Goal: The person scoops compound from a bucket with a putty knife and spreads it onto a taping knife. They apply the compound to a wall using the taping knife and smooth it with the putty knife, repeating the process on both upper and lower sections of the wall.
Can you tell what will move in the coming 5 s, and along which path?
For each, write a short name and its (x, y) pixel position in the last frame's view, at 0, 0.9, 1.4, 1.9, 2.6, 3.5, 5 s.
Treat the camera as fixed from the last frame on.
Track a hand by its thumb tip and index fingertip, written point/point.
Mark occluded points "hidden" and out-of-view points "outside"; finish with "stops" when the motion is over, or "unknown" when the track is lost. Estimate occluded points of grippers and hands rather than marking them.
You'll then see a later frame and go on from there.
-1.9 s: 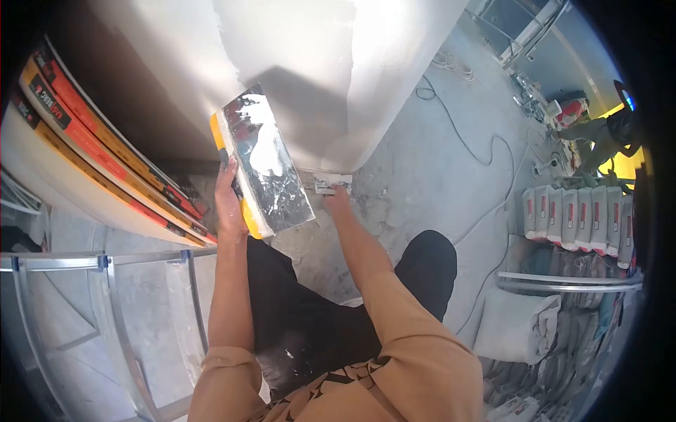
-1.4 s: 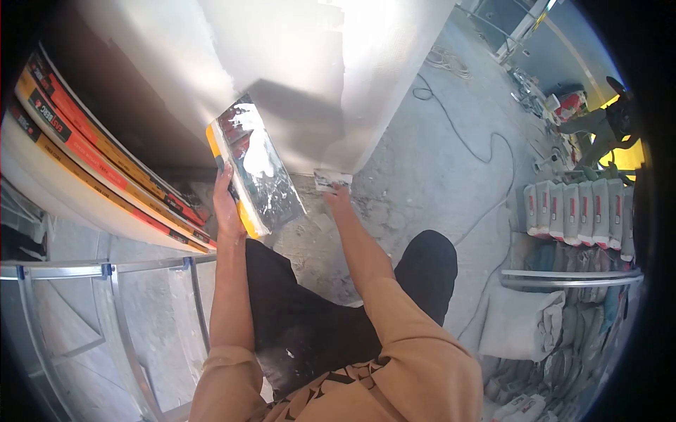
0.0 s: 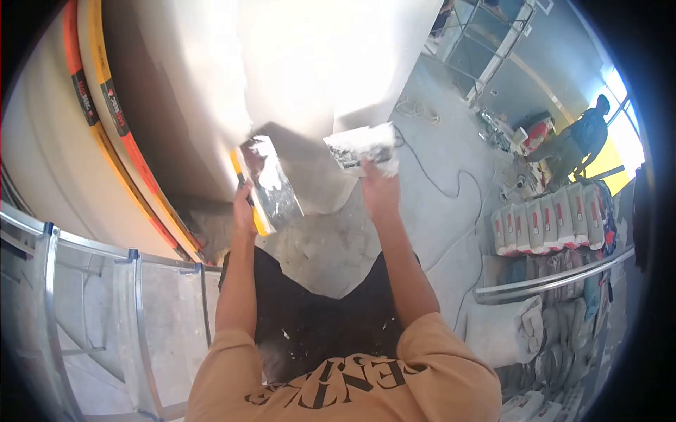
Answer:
wide taping knife with yellow handle: (266, 185) (289, 187) (321, 202) (311, 211) (317, 206) (315, 207) (264, 180)
small metal putty knife: (363, 151) (372, 195) (344, 216) (378, 194) (387, 196) (355, 201) (335, 147)
left hand: (250, 182)/(256, 174) (269, 188)/(268, 175) (312, 200)/(304, 190) (295, 198)/(295, 195) (302, 199)/(305, 191) (301, 201)/(294, 185) (246, 180)/(251, 170)
right hand: (357, 172)/(360, 153) (371, 202)/(378, 185) (348, 215)/(348, 203) (376, 208)/(378, 194) (383, 209)/(381, 191) (364, 202)/(355, 192) (345, 145)/(340, 143)

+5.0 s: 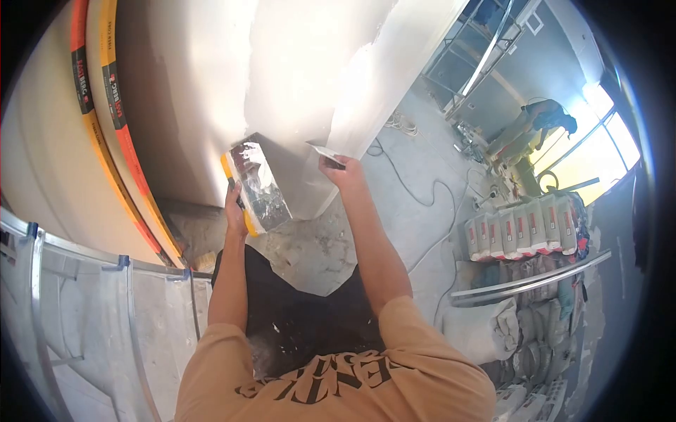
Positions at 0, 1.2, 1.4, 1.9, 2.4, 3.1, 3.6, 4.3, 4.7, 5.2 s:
wide taping knife with yellow handle: (257, 186) (287, 200) (265, 193) (245, 196) (255, 201) (260, 202) (254, 199) (280, 202) (265, 195) (270, 194)
small metal putty knife: (327, 156) (335, 198) (325, 221) (300, 203) (323, 193) (328, 187) (321, 166) (371, 185) (352, 136) (366, 109)
left hand: (239, 185)/(243, 174) (270, 195)/(281, 193) (247, 190)/(256, 184) (231, 196)/(238, 188) (243, 199)/(253, 192) (246, 201)/(254, 193) (238, 198)/(244, 190) (265, 201)/(271, 194) (248, 196)/(259, 189) (254, 193)/(262, 186)
right hand: (338, 155)/(332, 152) (340, 218)/(332, 200) (327, 228)/(329, 216) (302, 199)/(298, 197) (327, 194)/(320, 188) (330, 189)/(328, 183) (323, 173)/(317, 167) (380, 187)/(379, 179) (351, 158)/(340, 145) (368, 138)/(356, 124)

